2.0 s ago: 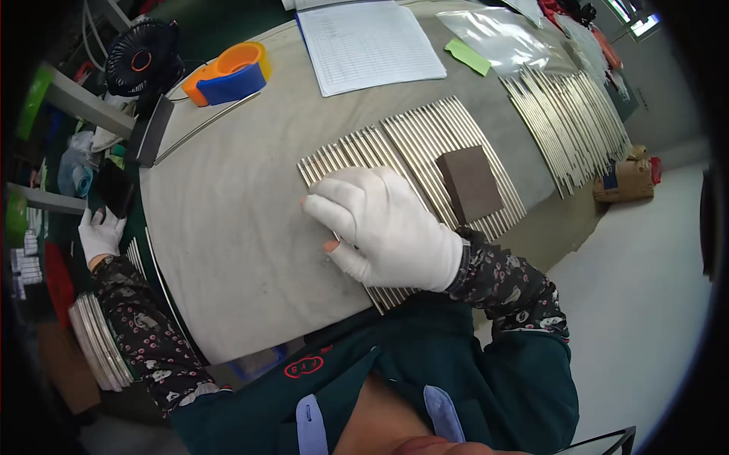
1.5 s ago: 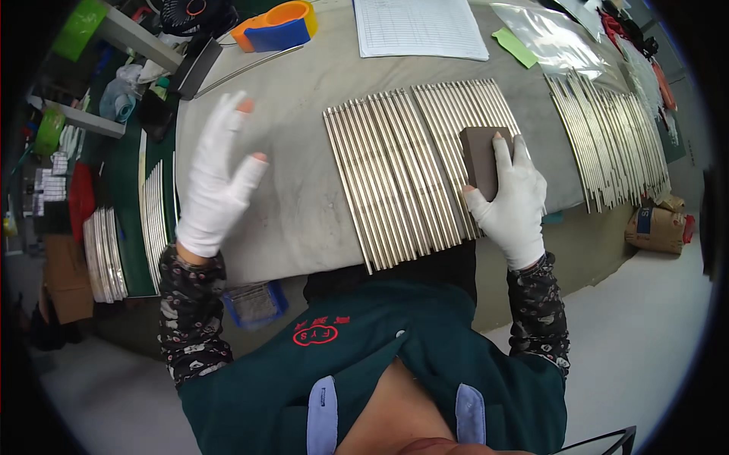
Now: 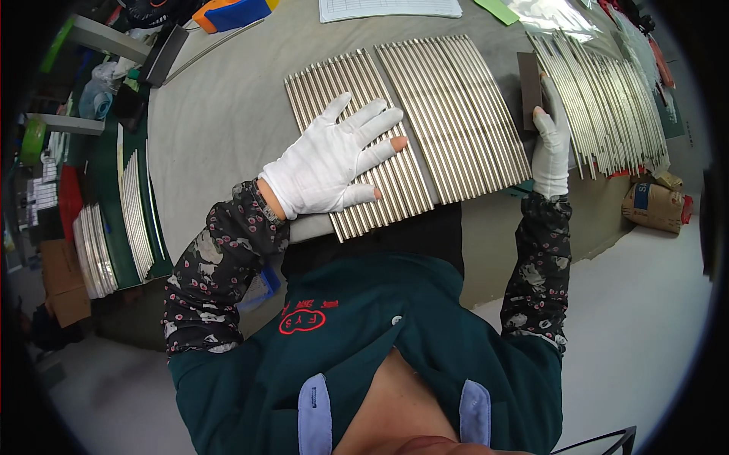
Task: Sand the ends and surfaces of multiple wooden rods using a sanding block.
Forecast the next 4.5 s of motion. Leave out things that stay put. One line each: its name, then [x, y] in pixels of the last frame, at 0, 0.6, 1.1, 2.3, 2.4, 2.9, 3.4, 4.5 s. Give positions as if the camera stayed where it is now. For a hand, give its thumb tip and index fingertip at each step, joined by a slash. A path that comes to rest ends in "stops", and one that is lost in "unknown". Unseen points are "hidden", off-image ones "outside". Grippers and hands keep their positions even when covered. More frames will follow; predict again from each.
brown sanding block: [530, 91] [528, 93] [525, 92] [450, 221] [441, 194] [470, 246] [529, 222] [485, 218]
wide row of shiny rods: [404, 131] [402, 129] [399, 128] [395, 130] [398, 129] [397, 130] [416, 128] [389, 129]
right hand: [532, 106]/[541, 77] [532, 106]/[540, 78] [528, 105]/[539, 77] [444, 257]/[448, 202] [437, 233]/[442, 176] [467, 288]/[468, 231] [515, 251]/[535, 199] [476, 248]/[490, 192]

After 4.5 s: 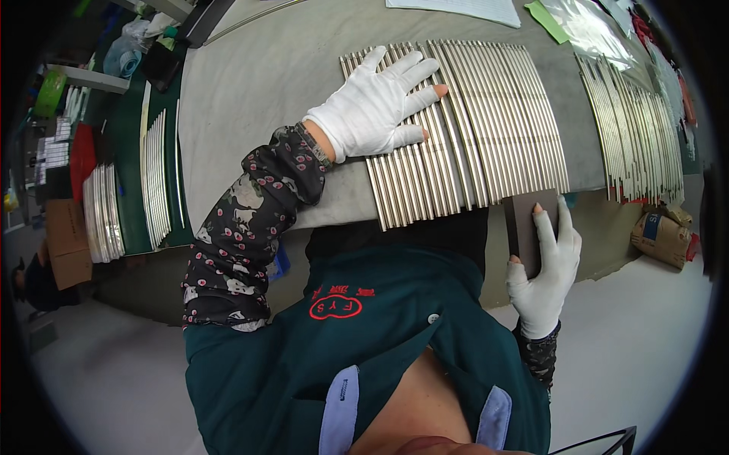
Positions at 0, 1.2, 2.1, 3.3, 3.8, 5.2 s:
brown sanding block: [532, 231] [543, 224] [596, 131] [583, 141] stops
wide row of shiny rods: [456, 127] [453, 126] [434, 130] [415, 136] stops
left hand: [424, 134]/[441, 84] [446, 200]/[472, 146] [396, 233]/[430, 185] [509, 202]/[533, 161] [497, 206]/[521, 163] [421, 242]/[453, 189]
right hand: [517, 259]/[540, 207] [521, 249]/[551, 202] [616, 156]/[598, 121] [610, 163]/[587, 125] [607, 162]/[586, 124] [607, 156]/[587, 126]

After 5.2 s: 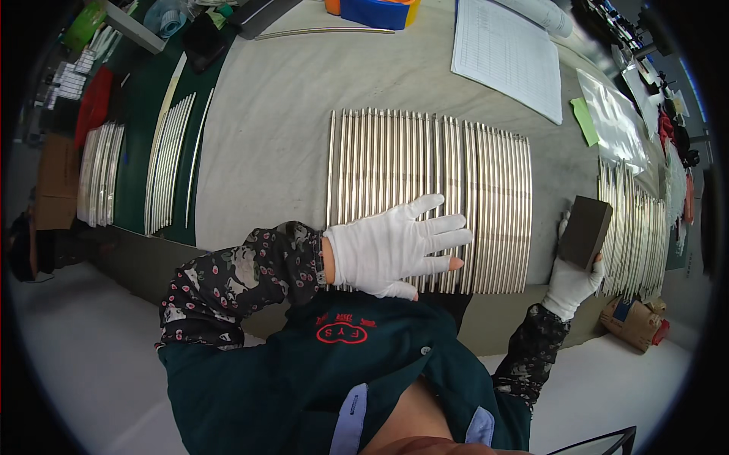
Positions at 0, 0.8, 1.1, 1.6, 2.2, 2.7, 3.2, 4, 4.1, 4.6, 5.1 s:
brown sanding block: [584, 232] [584, 232] [581, 229] [495, 236] [473, 217] [449, 213] [470, 147] [564, 199] [564, 199] [556, 192] [570, 106]
wide row of shiny rods: [433, 201] [434, 203] [437, 202] [432, 201] [423, 201] [421, 200] [420, 198] [412, 207] [409, 205] [395, 206] [422, 207]
left hand: [412, 303]/[453, 262] [426, 303]/[465, 264] [425, 301]/[468, 263] [388, 309]/[428, 265] [389, 313]/[425, 266] [396, 313]/[427, 268] [399, 312]/[438, 264] [347, 311]/[390, 262] [328, 294]/[363, 249] [357, 276]/[411, 218] [475, 250]/[507, 222]
right hand: [599, 255]/[588, 222] [597, 254]/[588, 223] [590, 247]/[583, 220] [475, 268]/[512, 212] [462, 250]/[485, 193] [442, 248]/[463, 190] [461, 175]/[479, 128] [432, 271]/[455, 203] [399, 268]/[413, 201] [529, 208]/[574, 188] [599, 171]/[617, 173]

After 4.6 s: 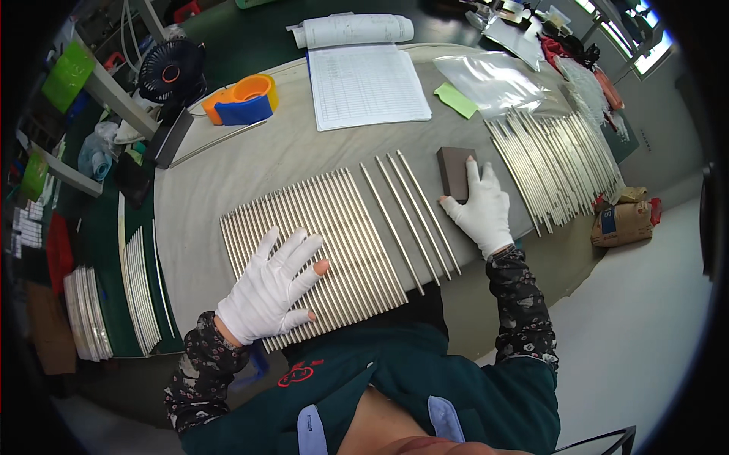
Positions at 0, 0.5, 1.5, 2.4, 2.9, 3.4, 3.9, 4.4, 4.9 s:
brown sanding block: [458, 173] [435, 98] stops
wide row of shiny rods: [319, 255] [343, 245] [333, 252] [342, 251] stops
smaller batch of shiny rods: [524, 174] [525, 166] [485, 184] [455, 206] [471, 215] [467, 212] [467, 203] [464, 210] [442, 218]
left hand: [319, 322]/[334, 258] [410, 258]/[426, 222] [403, 247]/[397, 233] [463, 244]/[472, 192] [458, 198]/[470, 156] [457, 171]/[466, 140] [406, 151]/[414, 125] [442, 209]/[451, 159] [447, 234]/[467, 189]
right hand: [444, 200]/[474, 159] [493, 131]/[513, 121] [488, 183]/[513, 185] [502, 213]/[503, 202] [511, 241]/[523, 219] [537, 247]/[530, 225] [509, 278]/[524, 241] [514, 233]/[528, 210] [475, 215]/[487, 216]

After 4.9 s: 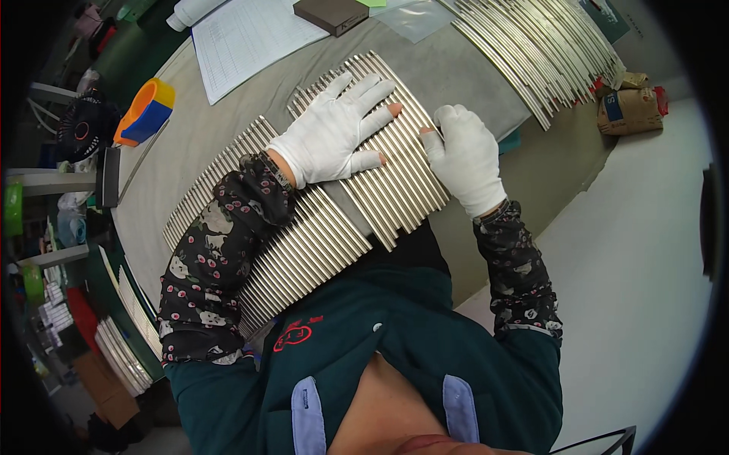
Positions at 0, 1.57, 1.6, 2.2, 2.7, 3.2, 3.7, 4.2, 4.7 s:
brown sanding block: [331, 13] [331, 13] [331, 13] [331, 13] [331, 13] [435, 15] [502, 135] [493, 184] [507, 206]
left hand: [387, 164]/[401, 102] [405, 150]/[419, 100] [404, 151]/[418, 101] [403, 152]/[415, 96] [423, 153]/[427, 109] [419, 142]/[421, 90] [397, 118]/[408, 78] [393, 120]/[404, 80] [394, 124]/[402, 80]
right hand: [423, 129]/[440, 127] [462, 210]/[459, 208] [460, 208]/[457, 206] [463, 218]/[457, 216] [336, 43]/[344, 2] [434, 44]/outside [487, 155]/[511, 114] [478, 213]/[491, 167] [494, 231]/[502, 188]

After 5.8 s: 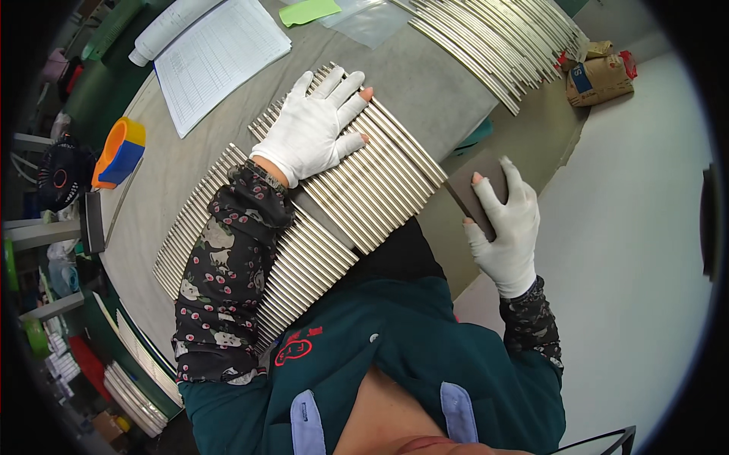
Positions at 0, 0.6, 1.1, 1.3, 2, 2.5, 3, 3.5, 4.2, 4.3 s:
brown sanding block: [477, 195] [449, 172] [451, 160] [452, 155] [501, 197] [493, 194] [439, 144] [476, 200] [481, 215] [464, 204]
right hand: [472, 223]/[475, 178] [447, 203]/[444, 158] unknown

